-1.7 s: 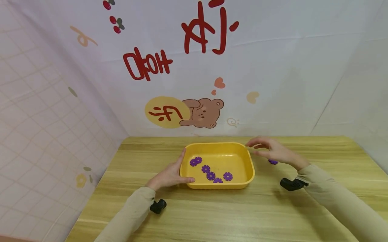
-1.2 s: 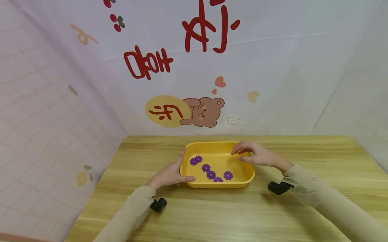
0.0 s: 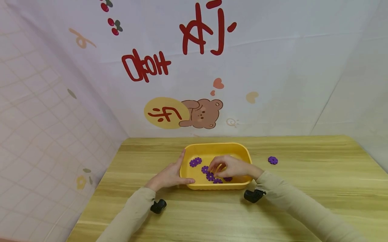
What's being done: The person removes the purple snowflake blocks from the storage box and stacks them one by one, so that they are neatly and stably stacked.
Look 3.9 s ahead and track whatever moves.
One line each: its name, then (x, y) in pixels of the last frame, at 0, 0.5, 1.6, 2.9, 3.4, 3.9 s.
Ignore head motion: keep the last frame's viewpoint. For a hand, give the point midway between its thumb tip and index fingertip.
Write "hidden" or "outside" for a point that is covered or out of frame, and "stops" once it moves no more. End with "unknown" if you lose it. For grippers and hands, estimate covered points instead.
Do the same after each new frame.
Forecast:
purple snowflake block: (210, 177) (210, 177) (211, 171) (232, 157) (251, 153) (269, 155)
right hand: (212, 175) (209, 178) (209, 173) (230, 160) (250, 156) (268, 156)

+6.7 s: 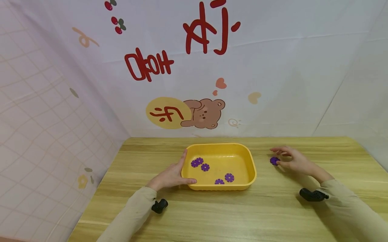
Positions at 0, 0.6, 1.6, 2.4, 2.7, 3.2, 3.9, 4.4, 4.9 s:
purple snowflake block: (230, 177) (230, 177) (230, 177) (224, 177) (221, 175) (219, 175) (219, 176) (218, 176) (217, 172)
right hand: (275, 157) (262, 155) (232, 171) (223, 181) (221, 179) (218, 179) (218, 180) (218, 178) (216, 175)

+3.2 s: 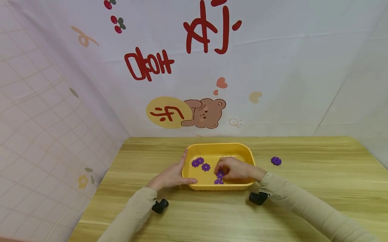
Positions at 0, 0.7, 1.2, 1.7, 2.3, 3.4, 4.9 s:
purple snowflake block: (220, 175) (220, 176) (219, 176) (218, 172) (228, 163) (264, 155) (277, 160)
right hand: (219, 179) (219, 180) (218, 179) (217, 175) (228, 166) (265, 157) (279, 161)

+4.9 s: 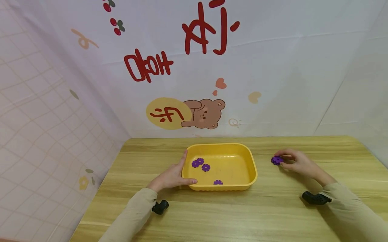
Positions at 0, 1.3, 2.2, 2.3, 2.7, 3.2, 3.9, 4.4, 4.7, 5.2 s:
purple snowflake block: (218, 183) (218, 183) (218, 183) (218, 183) (218, 183) (218, 183) (218, 183) (217, 181) (214, 179) (212, 178)
right hand: (279, 161) (277, 159) (259, 155) (255, 158) (234, 169) (220, 180) (215, 188) (214, 185) (214, 182) (212, 181)

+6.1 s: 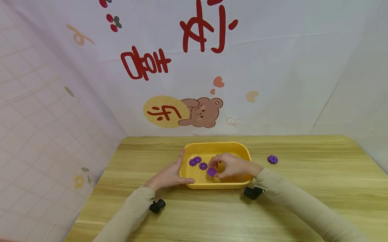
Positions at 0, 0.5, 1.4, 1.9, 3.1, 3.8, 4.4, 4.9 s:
purple snowflake block: (212, 172) (223, 166) (246, 160) (259, 155) (274, 157) stops
right hand: (213, 175) (224, 168) (248, 162) (261, 156) (276, 160) (275, 160) (275, 159) (267, 154)

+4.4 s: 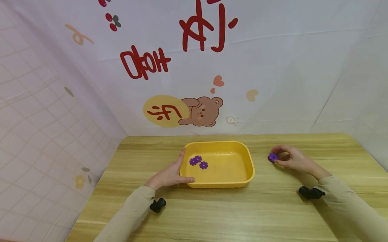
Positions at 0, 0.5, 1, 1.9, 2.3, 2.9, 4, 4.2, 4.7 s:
right hand: (275, 158) (268, 153) (253, 148) (221, 151) (213, 152) (205, 164) (203, 169) stops

